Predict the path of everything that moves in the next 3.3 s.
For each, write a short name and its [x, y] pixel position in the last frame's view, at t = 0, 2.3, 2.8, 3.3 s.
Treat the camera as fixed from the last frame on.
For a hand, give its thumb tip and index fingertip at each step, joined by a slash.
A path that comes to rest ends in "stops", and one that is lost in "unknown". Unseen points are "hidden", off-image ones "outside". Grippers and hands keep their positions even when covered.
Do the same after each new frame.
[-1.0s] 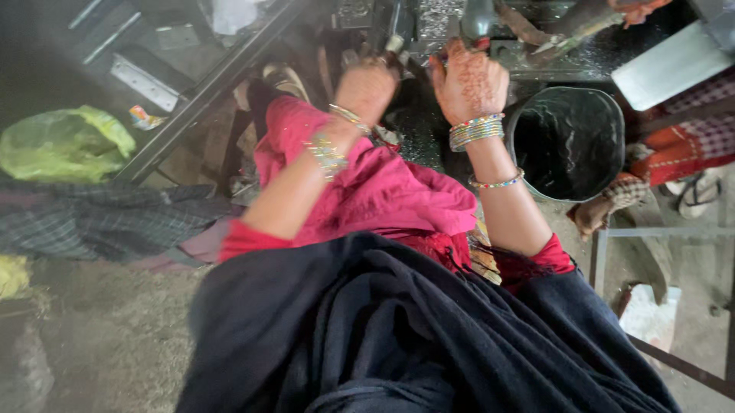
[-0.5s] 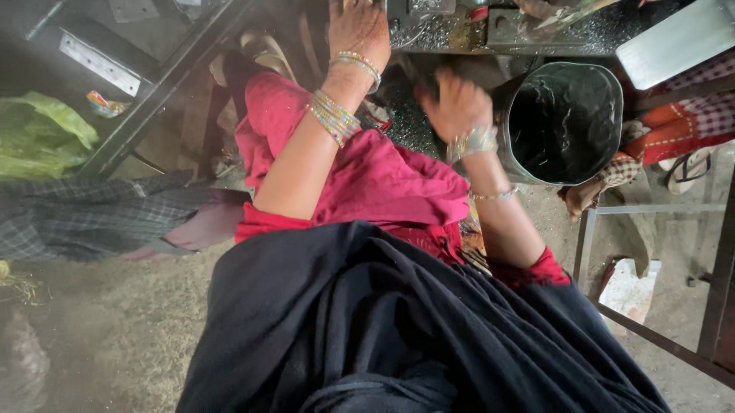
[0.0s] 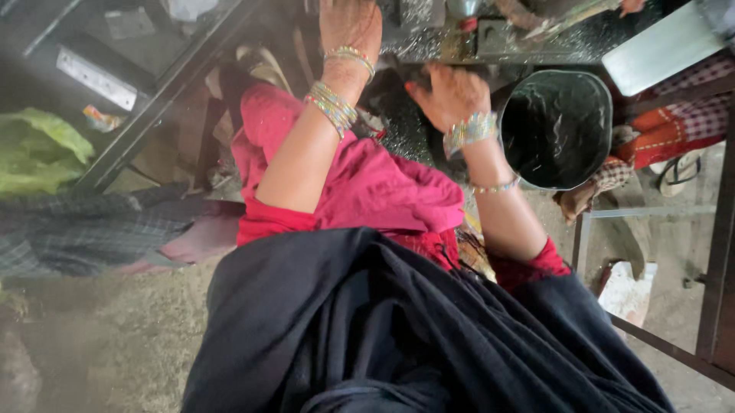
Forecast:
dark metal lever handle: [413, 76] [406, 90] [403, 95] [398, 70]
right hand: [411, 95]/[434, 76] [405, 117]/[431, 106] [409, 126]/[429, 108] [413, 70]/[431, 51]

